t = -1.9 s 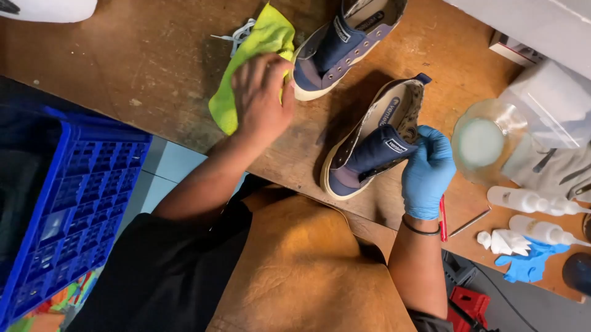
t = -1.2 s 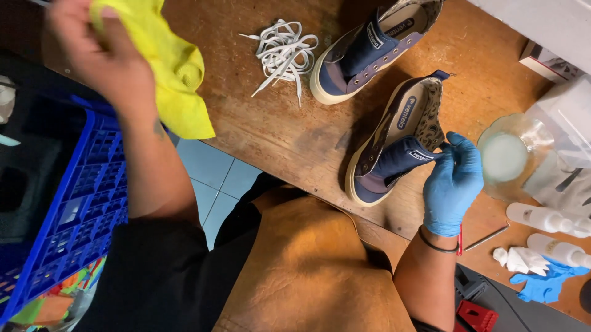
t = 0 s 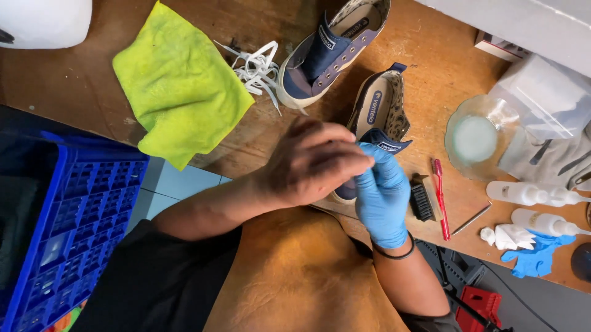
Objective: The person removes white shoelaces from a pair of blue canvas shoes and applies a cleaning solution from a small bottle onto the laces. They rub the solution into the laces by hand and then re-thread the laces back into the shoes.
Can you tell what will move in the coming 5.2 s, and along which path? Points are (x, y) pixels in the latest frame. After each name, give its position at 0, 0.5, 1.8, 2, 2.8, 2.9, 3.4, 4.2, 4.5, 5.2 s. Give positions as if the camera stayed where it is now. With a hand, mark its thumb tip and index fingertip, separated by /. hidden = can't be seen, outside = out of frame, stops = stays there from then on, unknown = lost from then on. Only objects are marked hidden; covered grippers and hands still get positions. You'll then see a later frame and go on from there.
white shoelace: (368, 160) (368, 129) (382, 131) (358, 151) (423, 137) (417, 134) (381, 146) (376, 118) (374, 110) (410, 163)
left hand: (361, 169)/(371, 170) (295, 80)/(307, 79) outside outside (409, 47)/(424, 22) (401, 37)/(417, 19) (431, 79)/(461, 50) (393, 39)/(426, 44) (351, 4)/(387, 9) (408, 128)/(419, 118)
right hand: (357, 161)/(356, 150) (510, 210)/(484, 205) (543, 237)/(527, 236) (470, 216)/(460, 210) (482, 198)/(464, 195) (494, 200)/(476, 202) (398, 185)/(414, 160) (425, 178)/(417, 178) (437, 183)/(429, 183) (467, 196)/(466, 185)

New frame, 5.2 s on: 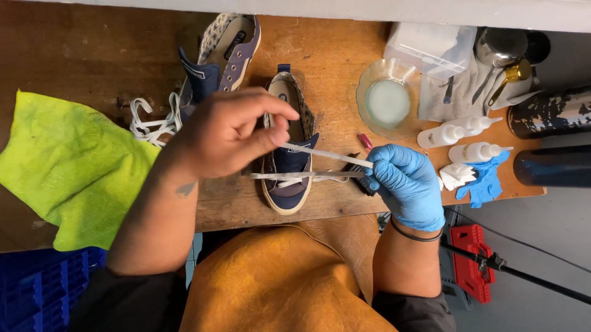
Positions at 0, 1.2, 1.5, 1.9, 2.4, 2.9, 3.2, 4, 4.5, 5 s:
white shoelace: (325, 155) (377, 186) (376, 184) (372, 183) (360, 165) (364, 164) (362, 160) (357, 162) (359, 167) (357, 174)
small translucent squeeze bottle: (475, 153) (475, 153) (475, 153) (475, 153) (475, 153) (475, 153) (475, 153) (477, 149) (452, 175) (393, 165)
small translucent squeeze bottle: (440, 136) (440, 136) (440, 136) (440, 136) (440, 136) (449, 137) (474, 140) (447, 135) stops
left hand: (286, 134)/(295, 120) (361, 163)/(376, 163) (379, 181)/(386, 177) (378, 205)/(379, 194) (356, 174)/(368, 167) (363, 174)/(372, 170) (360, 169)/(370, 166) (355, 172)/(360, 163) (356, 177)/(366, 167) (354, 183)/(363, 177)
right hand: (380, 168)/(374, 159) (388, 194)/(385, 202) (381, 182)/(379, 187) (392, 180)/(390, 189) (460, 149)/(474, 140) (440, 139)/(461, 132) (461, 143)/(479, 137) (475, 150)/(487, 144) (438, 174)/(459, 159) (389, 160)/(385, 150)

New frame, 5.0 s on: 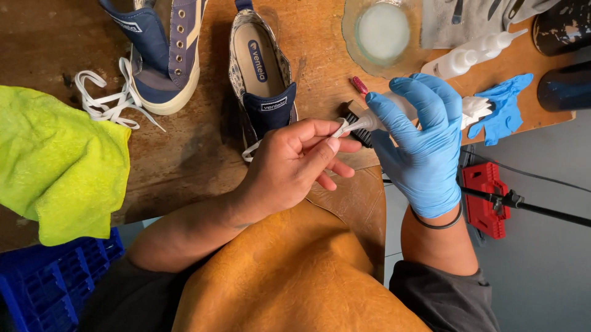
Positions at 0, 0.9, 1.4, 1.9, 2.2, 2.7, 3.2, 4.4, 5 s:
white shoelace: (340, 130) (340, 131) (341, 131) (341, 132) (343, 131) (325, 126) (316, 131) (282, 148) (294, 148)
small translucent squeeze bottle: (388, 113) (397, 112) (401, 112) (405, 113) (404, 112) (386, 87) (338, 80) stops
left hand: (336, 142)/(349, 132) (337, 141)/(346, 139) (337, 140)/(346, 137) (338, 140)/(348, 138) (339, 140)/(350, 135) (318, 134)/(331, 131) (308, 138)/(321, 135) (207, 145)/(221, 153) (242, 146)/(260, 132)
right hand: (379, 107)/(372, 95) (402, 106)/(374, 102) (395, 100)/(373, 102) (391, 101)/(372, 105) (394, 107)/(373, 105) (370, 93)/(397, 61) (333, 88)/(347, 60) (357, 147)/(357, 155) (351, 152)/(355, 160)

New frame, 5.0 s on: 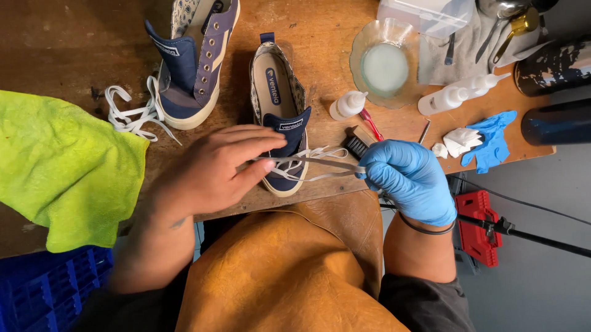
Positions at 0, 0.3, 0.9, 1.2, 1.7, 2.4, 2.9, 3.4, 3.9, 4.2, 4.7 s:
white shoelace: (314, 161) (350, 172) (335, 153) (324, 131) (335, 130) (326, 129) (338, 135) (340, 135) stops
small translucent squeeze bottle: (347, 105) (347, 105) (347, 105) (347, 105) (347, 105) (346, 108) (375, 117) (391, 118) (394, 120) stops
left hand: (270, 157)/(285, 146) (342, 171)/(348, 172) (326, 159)/(338, 154) (321, 145)/(331, 126) (330, 143)/(342, 126) (326, 142)/(335, 125) (336, 146)/(345, 133) (338, 149)/(348, 137) (340, 148)/(352, 144) stops
right hand: (364, 167)/(366, 175) (357, 172)/(361, 180) (379, 109)/(378, 107) (362, 108)/(371, 89) (408, 108)/(397, 115) (337, 116)/(354, 89) (372, 121)/(360, 101) (390, 116)/(364, 105) (375, 110)/(363, 106) (371, 111)/(365, 109) (389, 113)/(366, 107)

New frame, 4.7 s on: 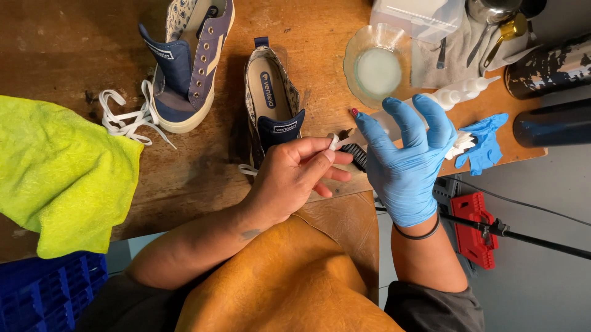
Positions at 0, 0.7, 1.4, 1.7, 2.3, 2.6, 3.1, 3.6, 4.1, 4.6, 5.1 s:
white shoelace: (332, 143) (335, 141) (334, 144) (329, 142) (311, 154) (310, 158) (320, 162) (314, 164) (338, 176) (330, 162) (312, 144)
small translucent squeeze bottle: (386, 126) (387, 123) (384, 122) (375, 121) (332, 102) (325, 107) stops
left hand: (332, 153)/(347, 147) (335, 150)/(346, 155) (334, 150)/(343, 155) (329, 151)/(340, 153) (302, 145)/(308, 154) (306, 151)/(308, 165) (294, 159)/(297, 166) (259, 158)/(265, 160) (328, 177)/(341, 170) (320, 177)/(340, 166) (306, 157)/(321, 142)
right hand: (379, 118)/(356, 111) (380, 120)/(356, 112) (373, 117)/(358, 112) (362, 116)/(357, 110) (322, 109)/(338, 86) (349, 128)/(354, 113) (352, 168)/(351, 181) (378, 168)/(373, 181) (349, 177)/(353, 186) (341, 144)/(340, 139) (319, 112)/(338, 82)

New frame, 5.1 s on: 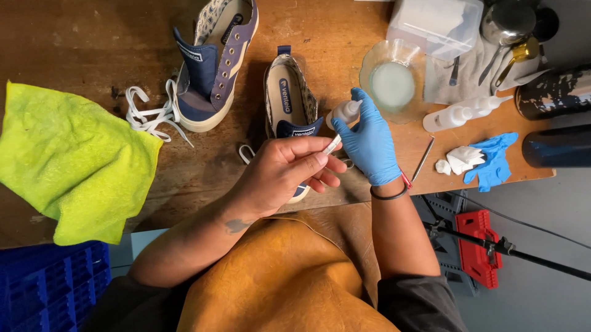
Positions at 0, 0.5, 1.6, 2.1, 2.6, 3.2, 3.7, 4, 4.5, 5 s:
white shoelace: (331, 146) (336, 145) (349, 153) stops
small translucent squeeze bottle: (343, 113) (375, 132) (399, 138) (403, 138) (401, 140) (403, 139) (405, 139) (403, 139) (405, 141) (401, 137)
left hand: (325, 158)/(340, 144) (330, 157)/(343, 144) (347, 159)/(358, 160) (346, 161)/(355, 160) (345, 162)/(353, 163) (345, 165)/(353, 164) (343, 170)/(358, 163) (343, 170)/(358, 161) (343, 169)/(357, 157) (343, 168)/(356, 156)
right hand: (336, 118)/(356, 90) (360, 134)/(356, 109) (380, 131)/(367, 124) (379, 130)/(366, 126) (378, 133)/(362, 131) (389, 134)/(367, 130) (380, 129)/(370, 129) (383, 127)/(368, 129) (391, 132)/(369, 132) (377, 120)/(370, 125)

